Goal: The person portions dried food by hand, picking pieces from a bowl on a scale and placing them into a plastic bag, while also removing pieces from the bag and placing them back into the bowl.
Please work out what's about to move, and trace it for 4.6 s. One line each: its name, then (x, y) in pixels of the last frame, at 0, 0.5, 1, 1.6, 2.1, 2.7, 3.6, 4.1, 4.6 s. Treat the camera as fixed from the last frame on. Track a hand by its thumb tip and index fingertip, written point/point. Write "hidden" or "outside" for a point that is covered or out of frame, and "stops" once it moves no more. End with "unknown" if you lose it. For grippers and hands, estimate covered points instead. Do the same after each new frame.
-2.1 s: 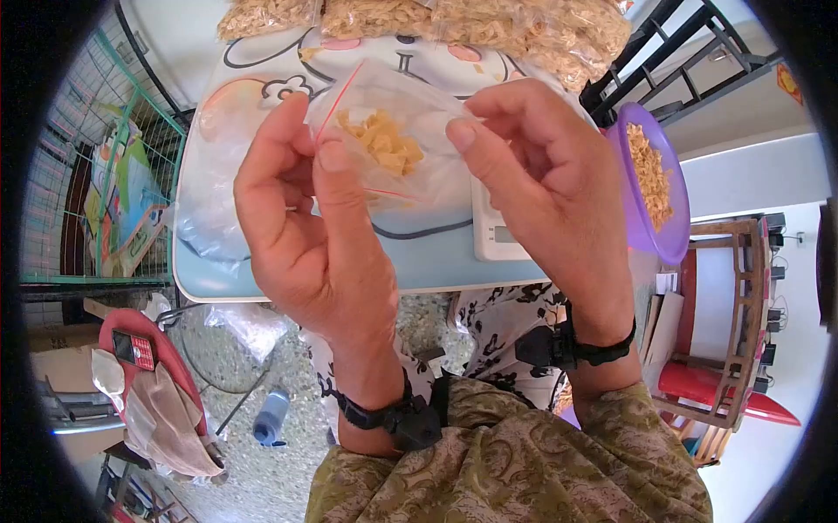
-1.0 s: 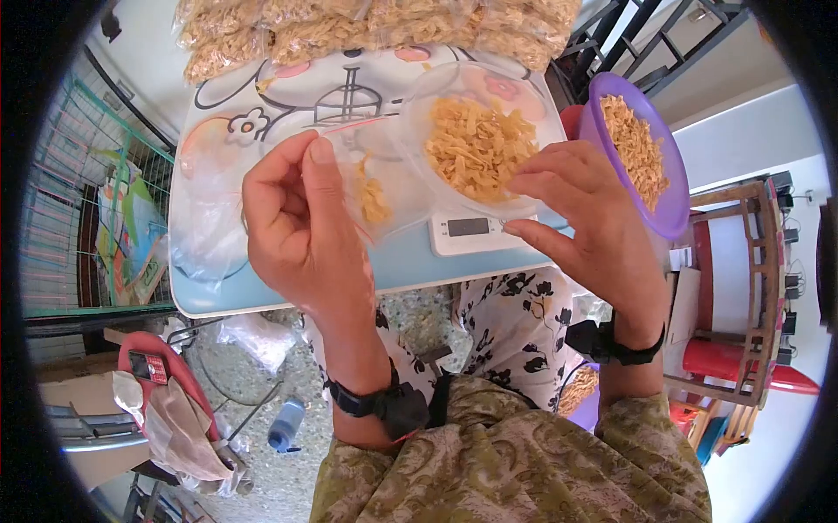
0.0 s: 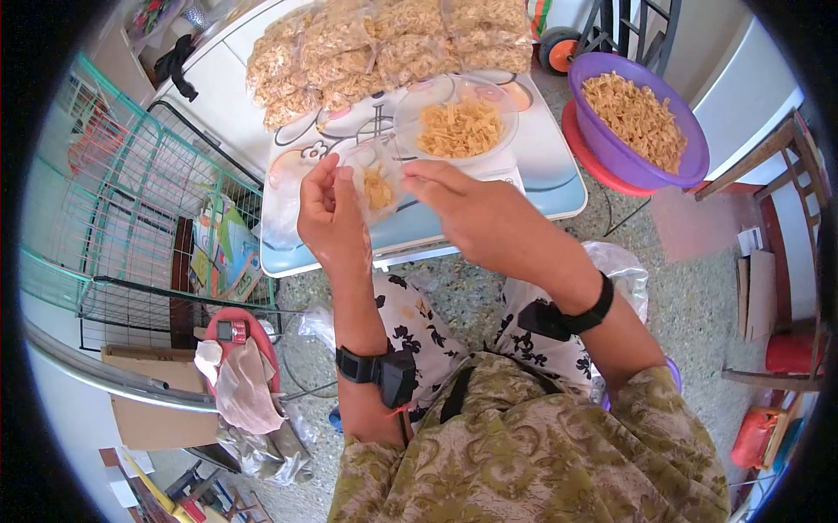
clear zip bag with red seal: (375, 184) (332, 176) (388, 143) (384, 142) (383, 145) (371, 145) (355, 166) (350, 161) (362, 158)
pinch of dried yellow strips: hidden hidden hidden (478, 110) (463, 90) (436, 85) (362, 164) hidden hidden
left hand: (347, 168)/(336, 156) (292, 157)/(282, 149) (359, 126)/(355, 122) (364, 128)/(360, 124) (366, 128)/(363, 124) (347, 134)/(340, 129) (332, 150)/(324, 145) (319, 148)/(313, 143) (330, 144)/(324, 138)
right hand: (453, 209)/(421, 184) (395, 205)/(370, 188) (484, 134)/(477, 102) (483, 116)/(474, 101) (465, 88)/(464, 79) (444, 83)/(442, 67) (389, 163)/(375, 155) (383, 163)/(363, 148) (457, 149)/(454, 125)

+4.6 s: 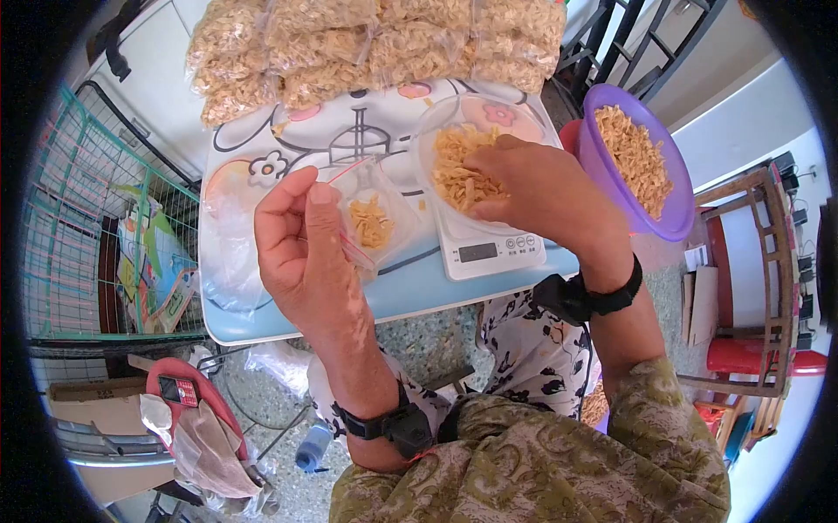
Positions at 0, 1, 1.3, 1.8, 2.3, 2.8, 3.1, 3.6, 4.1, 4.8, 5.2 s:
clear zip bag with red seal: (375, 216) (383, 215) (384, 214) (383, 214) (382, 214) (390, 208) (375, 214) (375, 224) (365, 219) (379, 222) (374, 215)
pinch of dried yellow strips: hidden hidden hidden hidden (517, 121) (479, 115) (378, 189) (381, 217) hidden hidden hidden
left hand: (323, 188)/(308, 172) (330, 182)/(322, 170) (334, 182)/(326, 170) (339, 179)/(328, 167) (333, 181)/(320, 170) (340, 183)/(327, 167) (336, 188)/(320, 171) (345, 188)/(328, 169) (318, 190)/(305, 175) (326, 195)/(315, 180) (321, 188)/(314, 175)
right hand: (487, 201)/(482, 164) (531, 136)/(537, 122) (522, 161)/(519, 124) (493, 175)/(486, 152) (536, 115)/(531, 113) (501, 120)/(499, 106) (417, 189)/(413, 176) (395, 207)/(403, 199) (404, 217)/(379, 209) (513, 178)/(510, 148) (506, 163)/(506, 149)

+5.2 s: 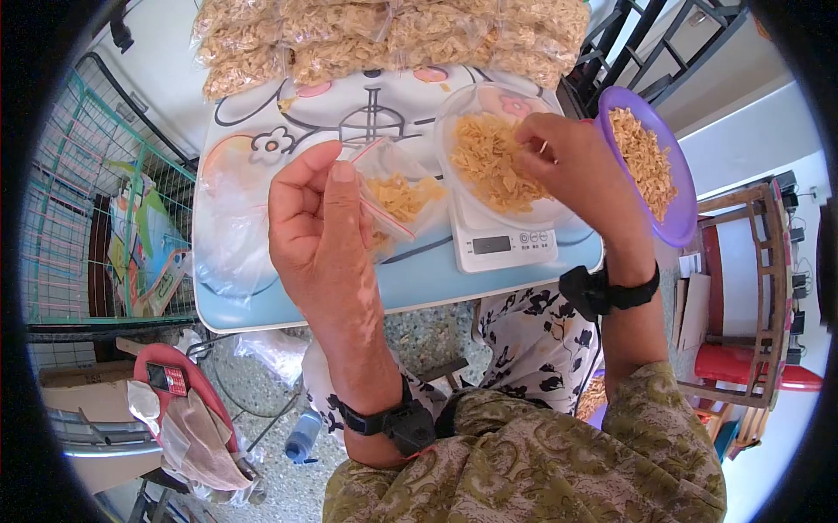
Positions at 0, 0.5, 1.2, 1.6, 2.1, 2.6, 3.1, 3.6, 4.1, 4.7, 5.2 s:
clear zip bag with red seal: (397, 196) (399, 195) (401, 196) (373, 203) (358, 207) (358, 203) (376, 199) (377, 200) stops
pinch of dried yellow strips: (524, 148) (556, 127) (476, 137) (371, 196) hidden hidden hidden hidden hidden hidden hidden
pinch of dried yellow strips: hidden hidden hidden hidden hidden hidden hidden hidden hidden (525, 116) (547, 114)
left hand: (341, 163)/(332, 149) (346, 163)/(336, 148) (350, 161)/(341, 148) (335, 168)/(324, 155) (305, 172)/(296, 156) (310, 169)/(298, 158) (322, 168)/(312, 154) (328, 165)/(319, 151) (334, 165)/(325, 151) stops
right hand: (528, 154)/(529, 140) (584, 111)/(569, 103) (533, 118)/(509, 104) (397, 200)/(397, 187) (411, 216)/(385, 183) (425, 228)/(392, 199) (501, 148)/(487, 108) (511, 132)/(510, 120) (490, 154)/(478, 117) (529, 124)/(524, 114) (562, 115)/(540, 99)

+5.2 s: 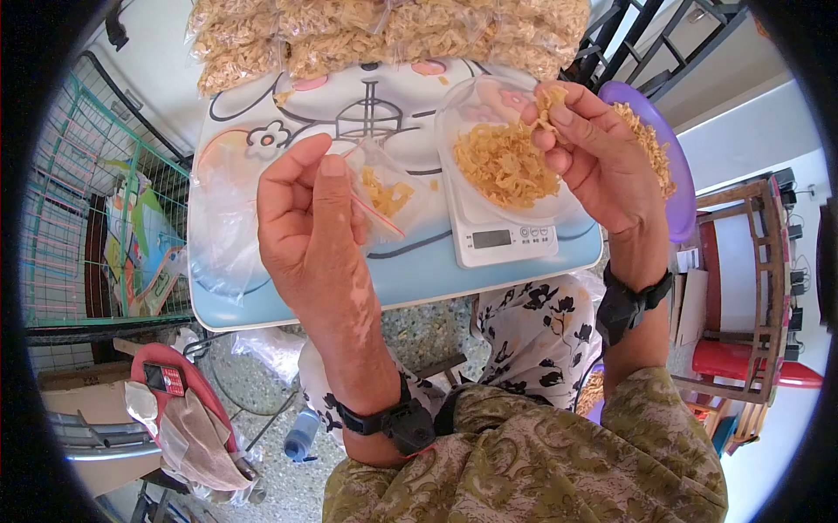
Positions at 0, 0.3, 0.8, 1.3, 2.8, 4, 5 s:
clear zip bag with red seal: (382, 192) (381, 192) (354, 197) (331, 187) (387, 194) (397, 193) (402, 191)
pinch of dried yellow strips: (549, 107) (418, 147) (368, 188) hidden hidden hidden hidden
pinch of dried yellow strips: hidden hidden hidden hidden (542, 134) (526, 123) (549, 104)
left hand: (333, 156)/(321, 142) (327, 158)/(316, 142) (308, 170)/(295, 152) (273, 177)/(265, 150) (313, 167)/(307, 146) (327, 162)/(320, 143) (332, 159)/(325, 140)
right hand: (565, 108)/(542, 92) (436, 161)/(412, 128) (400, 197)/(391, 177) (373, 207)/(374, 198) (542, 135)/(545, 119) (528, 130)/(525, 108) (565, 107)/(549, 89)

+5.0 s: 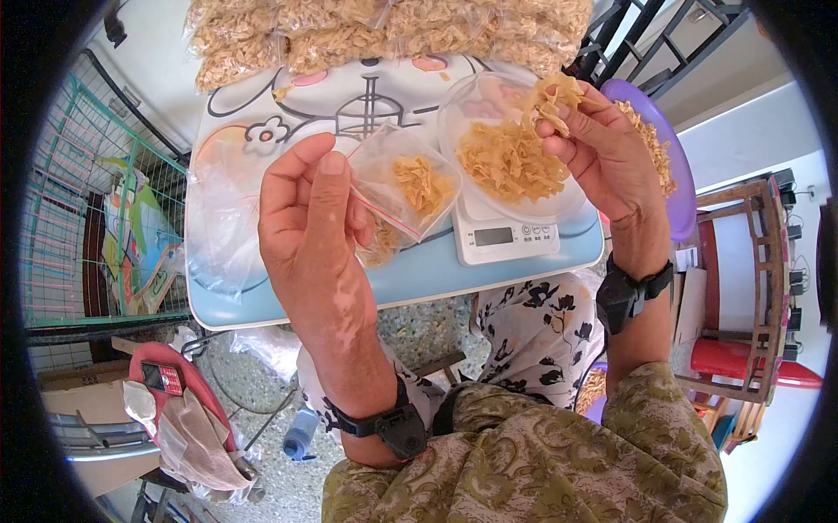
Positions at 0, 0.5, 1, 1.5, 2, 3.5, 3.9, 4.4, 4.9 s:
clear zip bag with red seal: (403, 187) (403, 187) (382, 204) (386, 203) (379, 198) (349, 227) (341, 224) (380, 196) (412, 168)
pinch of dried yellow strips: (553, 101) (477, 126) (395, 182) (398, 183) (391, 185) hidden hidden hidden hidden
left hand: (332, 154)/(325, 135) (334, 152)/(329, 142) (325, 159)/(317, 141) (337, 158)/(331, 144) (330, 160)/(313, 140) (285, 215)/(258, 193) (273, 201)/(243, 178) (317, 171)/(285, 146) (347, 141)/(315, 121)
right hand: (568, 104)/(552, 85) (478, 131)/(459, 103) (450, 172)/(420, 146) (427, 187)/(404, 160) (421, 191)/(414, 169) (406, 159)/(410, 145) (428, 162)/(427, 144) (539, 152)/(546, 119) (522, 156)/(526, 137)

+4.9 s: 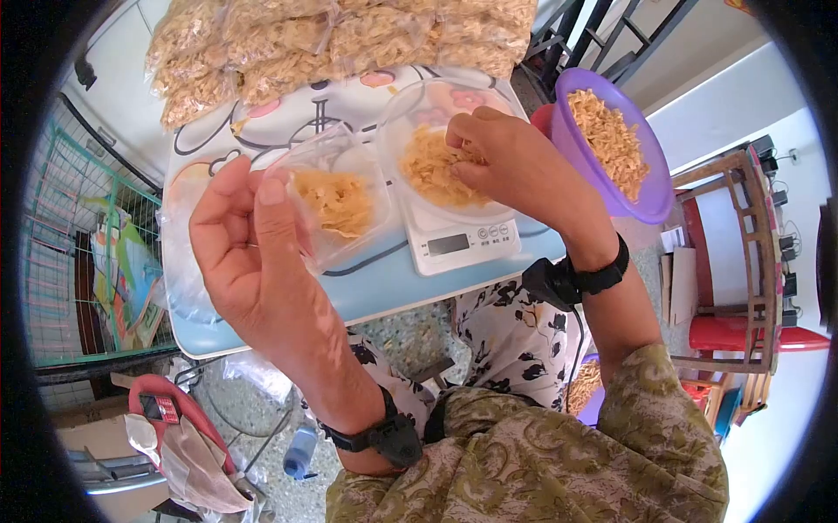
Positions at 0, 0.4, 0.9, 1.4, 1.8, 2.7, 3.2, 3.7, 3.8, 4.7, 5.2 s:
clear zip bag with red seal: (334, 199) (331, 207) (355, 206) (356, 210) (363, 215) (321, 235) (305, 221) (302, 226) (308, 221) (348, 210) (348, 208)
pinch of dried yellow strips: (467, 153) (481, 129) (490, 117) (485, 110) (498, 108) (326, 204) hidden hidden hidden hidden hidden
left hand: (269, 184)/(243, 168) (268, 179)/(240, 165) (302, 176)/(276, 156) (303, 178)/(280, 158) (316, 178)/(294, 156) (293, 191)/(266, 168) (266, 207)/(241, 181) (242, 206)/(226, 187) (245, 205)/(230, 187) (286, 188)/(263, 164) (291, 189)/(272, 167)
right hand: (466, 164)/(469, 144) (484, 140)/(483, 117) (500, 116)/(493, 109) (506, 112)/(492, 104) (526, 111)/(505, 100) (356, 228)/(348, 215) (352, 281)/(324, 248) (466, 186)/(450, 144) (492, 180)/(483, 146) (491, 135)/(491, 130) (513, 105)/(494, 97)

